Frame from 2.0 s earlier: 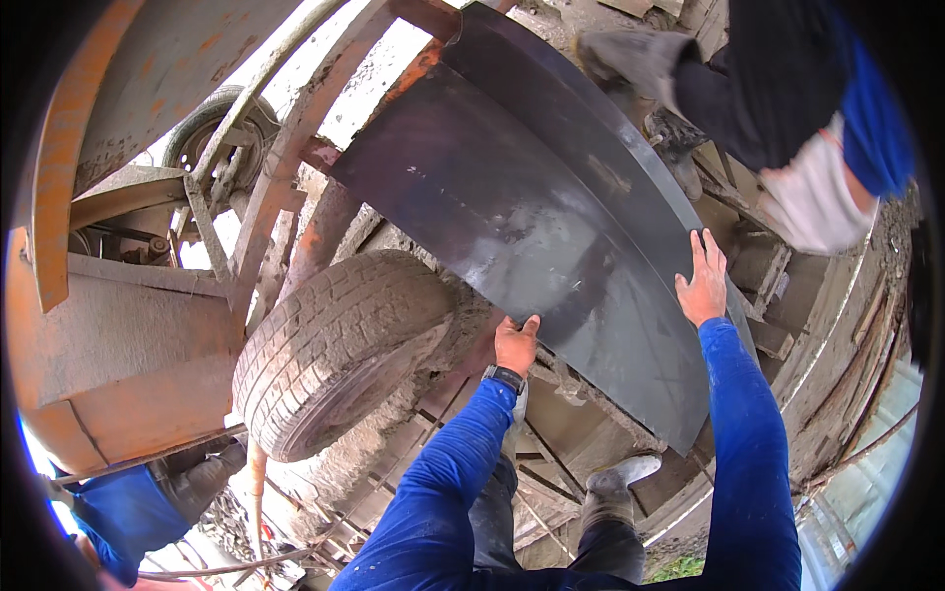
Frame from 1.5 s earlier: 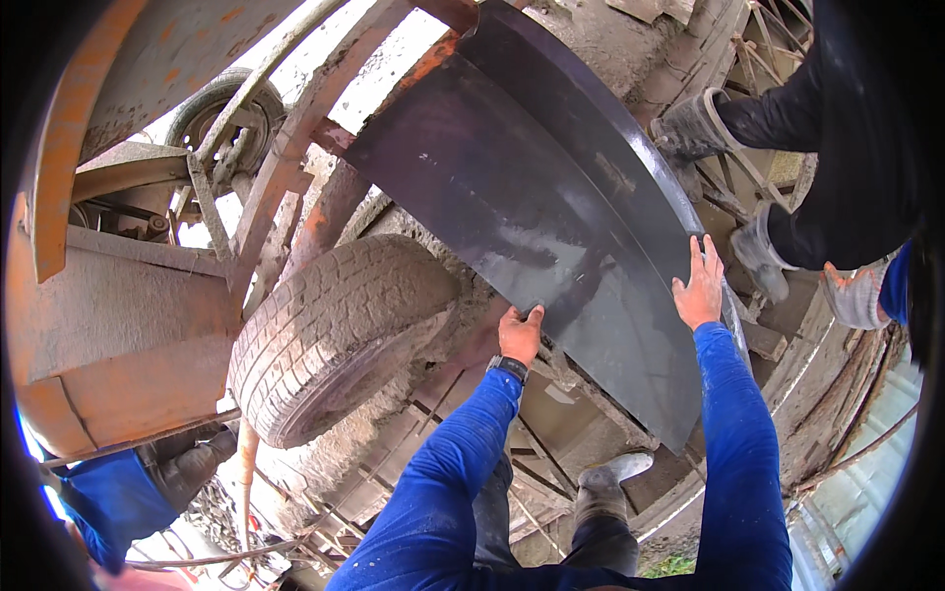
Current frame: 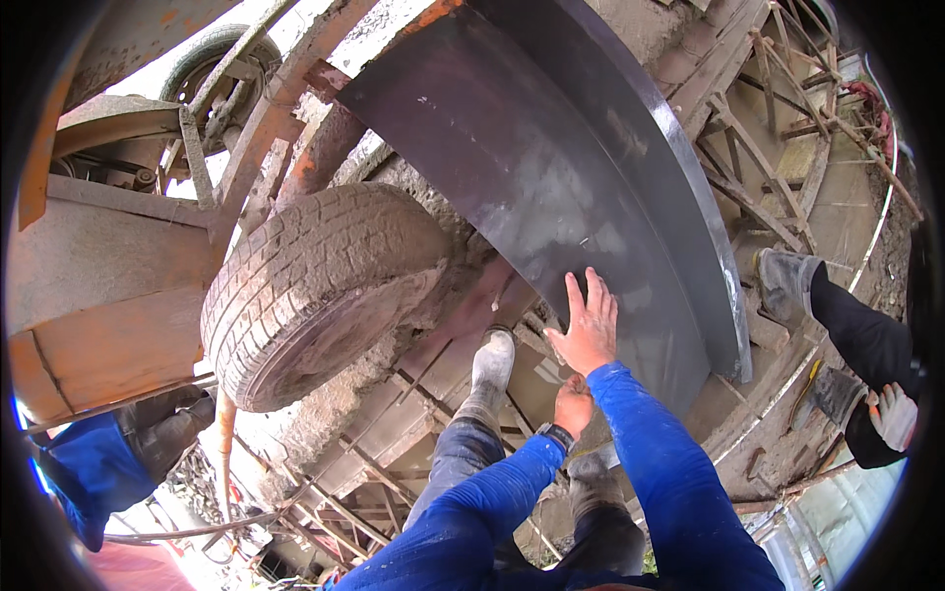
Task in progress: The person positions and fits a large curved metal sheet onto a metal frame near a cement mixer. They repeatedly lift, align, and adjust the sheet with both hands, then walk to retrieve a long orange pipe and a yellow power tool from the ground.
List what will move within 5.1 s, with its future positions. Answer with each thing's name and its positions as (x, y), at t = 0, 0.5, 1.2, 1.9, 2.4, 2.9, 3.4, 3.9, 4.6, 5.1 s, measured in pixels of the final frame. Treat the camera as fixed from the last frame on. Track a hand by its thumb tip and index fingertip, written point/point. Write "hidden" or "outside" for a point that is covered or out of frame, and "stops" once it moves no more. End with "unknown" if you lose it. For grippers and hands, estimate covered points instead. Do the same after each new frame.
large dark bent metal sheet: (576, 185) (577, 165) (579, 175) (562, 181) (542, 169) (519, 171) (521, 165) (522, 167) (540, 173) (546, 166)
left hand: (587, 385)/(581, 376) (602, 374)/(592, 349) (620, 363)/(616, 341) (608, 375)/(607, 358) (614, 363)/(612, 355) (624, 369)/(621, 367) (623, 368)/(621, 364) (619, 372)/(615, 363) (601, 373)/(600, 369) (593, 375)/(592, 370)
right hand: (556, 331)/(575, 276) (584, 318)/(583, 270) (596, 336)/(588, 290) (582, 355)/(576, 307) (671, 173)/(696, 142) (640, 148)/(667, 118) (640, 143)/(669, 123) (642, 132)/(663, 128) (636, 135)/(658, 123) (620, 148)/(650, 127)

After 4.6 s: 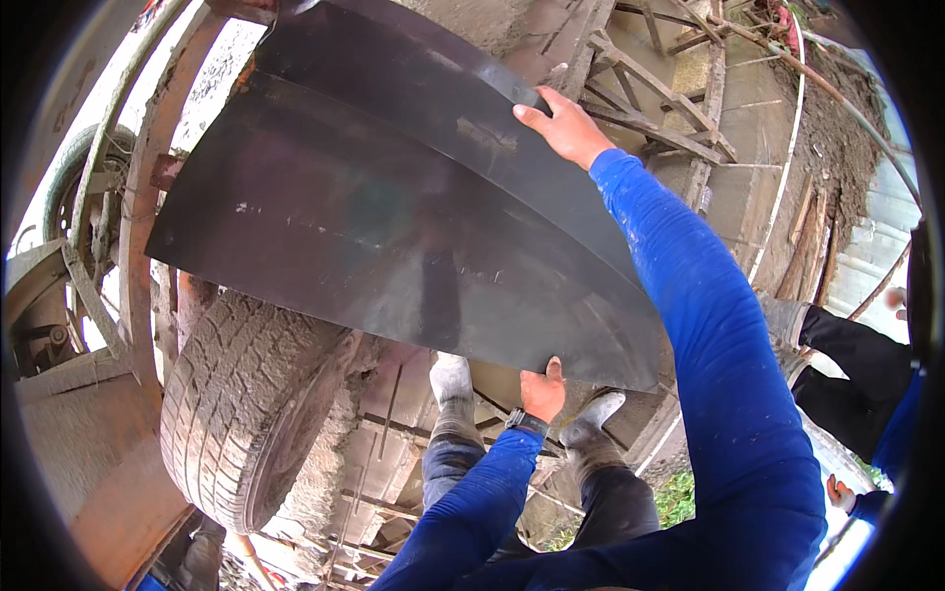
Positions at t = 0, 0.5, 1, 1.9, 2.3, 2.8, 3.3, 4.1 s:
large dark bent metal sheet: (421, 199) (409, 202) (406, 202) (412, 205) (404, 201) (418, 202) (480, 240) (503, 224)
left hand: (555, 360)/(553, 355) (548, 364)/(544, 359) (547, 363)/(542, 361) (538, 364)/(533, 364) (549, 366)/(542, 365) (532, 360)/(529, 364) (523, 362)/(516, 362) (423, 501)/(417, 472)
right hand: (517, 112)/(539, 89) (503, 132)/(530, 96) (504, 129)/(530, 90) (503, 132)/(526, 90) (505, 131)/(531, 87) (506, 142)/(532, 92) (640, 305)/(660, 276) (667, 496)/(672, 483)

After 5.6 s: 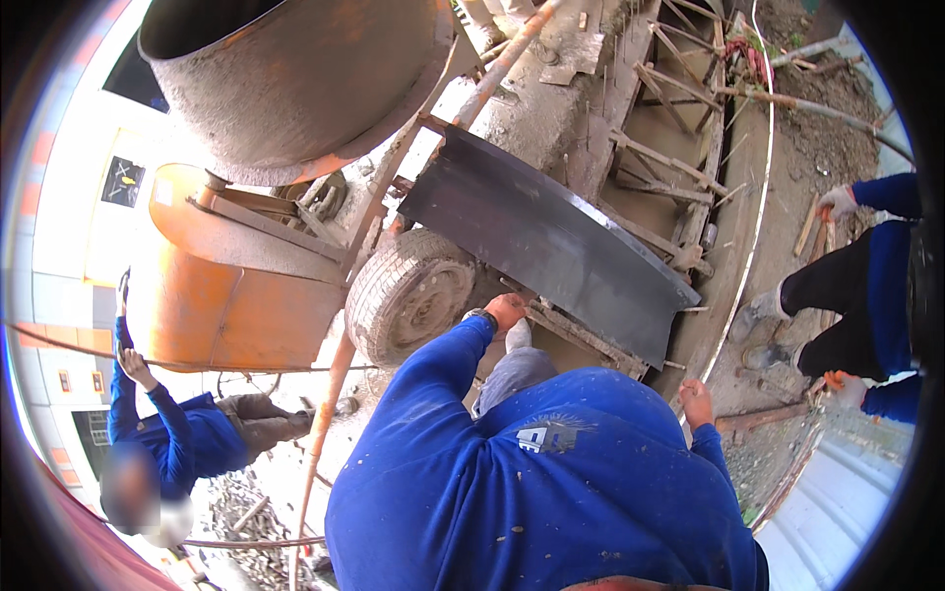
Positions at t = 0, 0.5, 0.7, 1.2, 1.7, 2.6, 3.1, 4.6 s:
left hand: (527, 311)/(522, 304) (535, 312)/(531, 306) (537, 314)/(533, 308) (538, 315)/(534, 309) (540, 316)/(536, 311) (543, 315)/(539, 312) (541, 317)/(537, 312) (591, 291)/(590, 287)
right hand: (682, 389)/(684, 385) (690, 383)/(691, 380) (688, 386)/(689, 383) (683, 386)/(684, 383) (678, 391)/(681, 387) (673, 396)/(677, 393) (670, 394)/(674, 391) (641, 462)/(641, 463)

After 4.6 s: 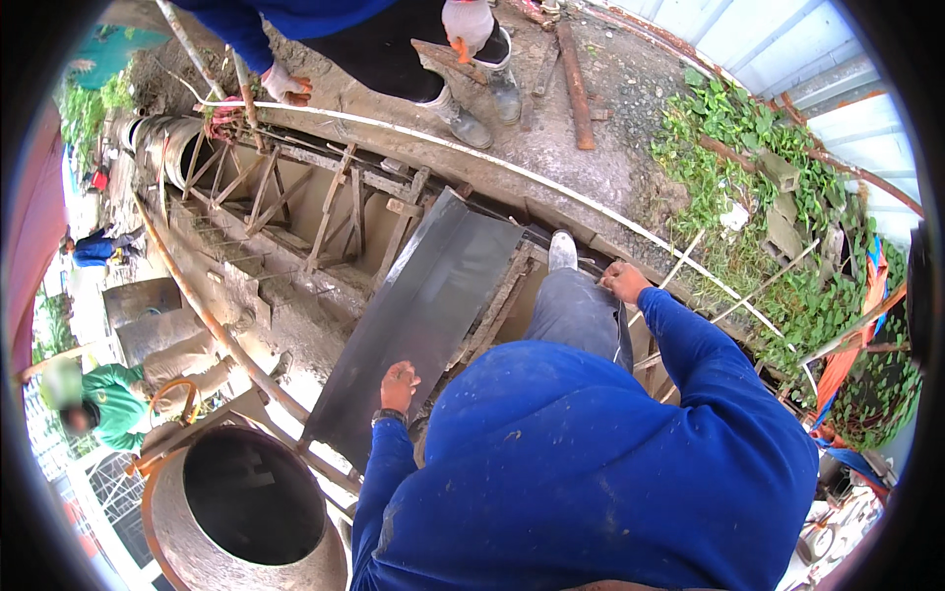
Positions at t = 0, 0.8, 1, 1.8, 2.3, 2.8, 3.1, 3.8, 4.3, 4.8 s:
left hand: (409, 369)/(409, 363) (441, 193)/(437, 186) (441, 142)/(434, 137) (402, 201)/(397, 201) (431, 140)/(427, 143) (433, 36)/(430, 44) (383, 125)/(387, 131) (425, 144)/(429, 148) (401, 18)/(397, 30) (359, 11)/(367, 27)
right hand: (603, 280)/(606, 277) (687, 152)/(686, 154) (759, 129)/(757, 131) unknown

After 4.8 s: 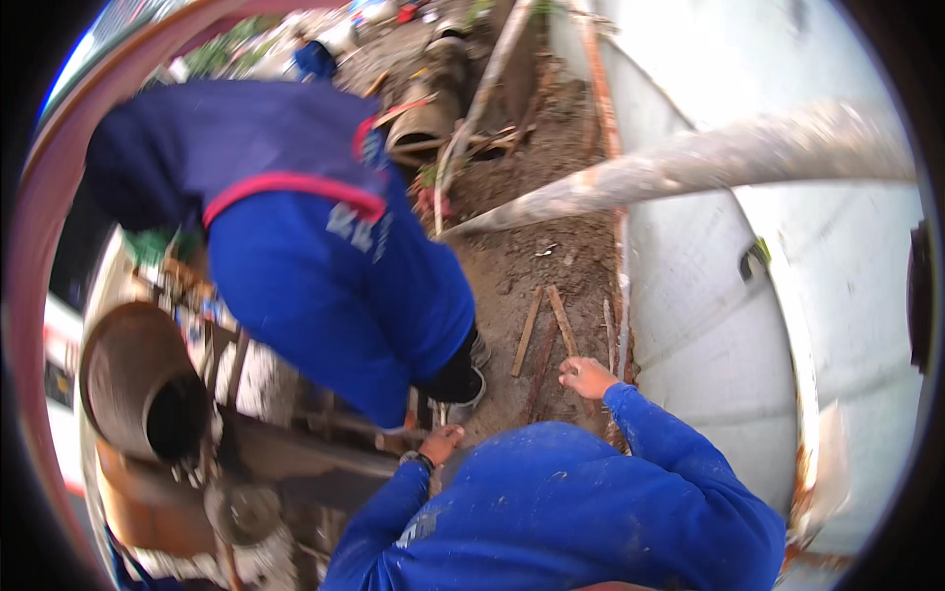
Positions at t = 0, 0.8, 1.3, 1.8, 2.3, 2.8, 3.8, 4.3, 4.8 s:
left hand: (459, 430)/(457, 430) (406, 498)/(410, 501) (412, 540)/(417, 541) (395, 529)/(399, 528) (397, 543)/(399, 540) (376, 525)/(378, 523) (375, 553)/(377, 551) (367, 535)/(369, 532) (333, 459)/(336, 460)
right hand: (563, 378)/(566, 369) (375, 465)/(367, 464) (365, 423)/(357, 416) (417, 405)/(418, 391) (451, 410)/(456, 395) (402, 413)/(407, 404) (376, 397)/(381, 391) (427, 287)/(435, 281) (462, 236)/(466, 228)

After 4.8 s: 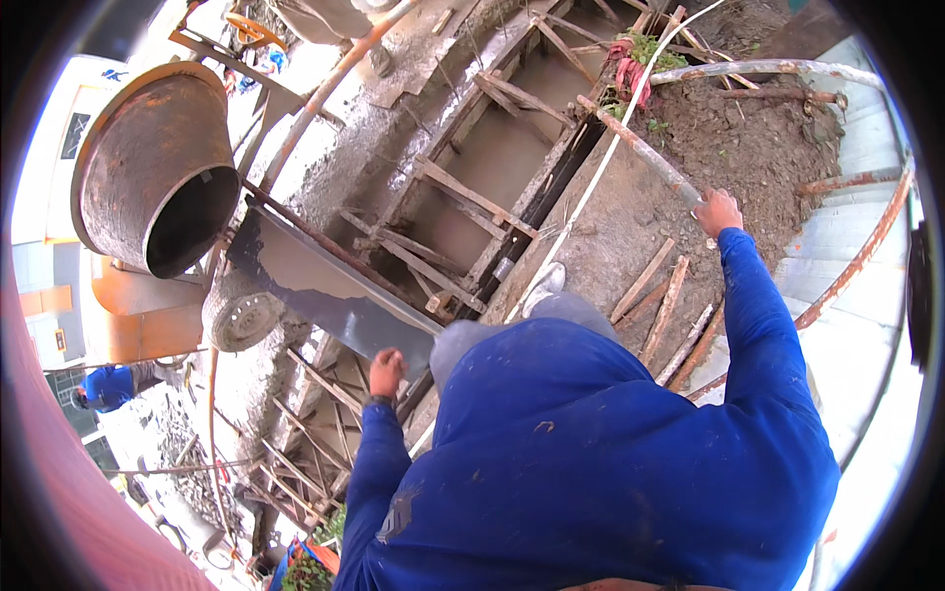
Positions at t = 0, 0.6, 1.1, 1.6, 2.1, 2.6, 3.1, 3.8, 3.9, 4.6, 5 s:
left hand: (397, 353)/(397, 350) (415, 288)/(413, 286) (435, 183)/(435, 183) (394, 165)/(396, 168) (396, 159)/(397, 161) (404, 144)/(406, 147) (455, 43)/(453, 47) (452, 21)/(448, 26) (456, 12)/(452, 17) outside outside
right hand: (700, 209)/(707, 199) (689, 208)/(702, 197) (686, 208)/(700, 206) (690, 220)/(705, 211) (691, 226)/(704, 219) (688, 231)/(702, 227) (651, 195)/(663, 199) (647, 171)/(656, 174) (634, 124)/(641, 129) (592, 7)/(597, 13) outside/(582, 5)

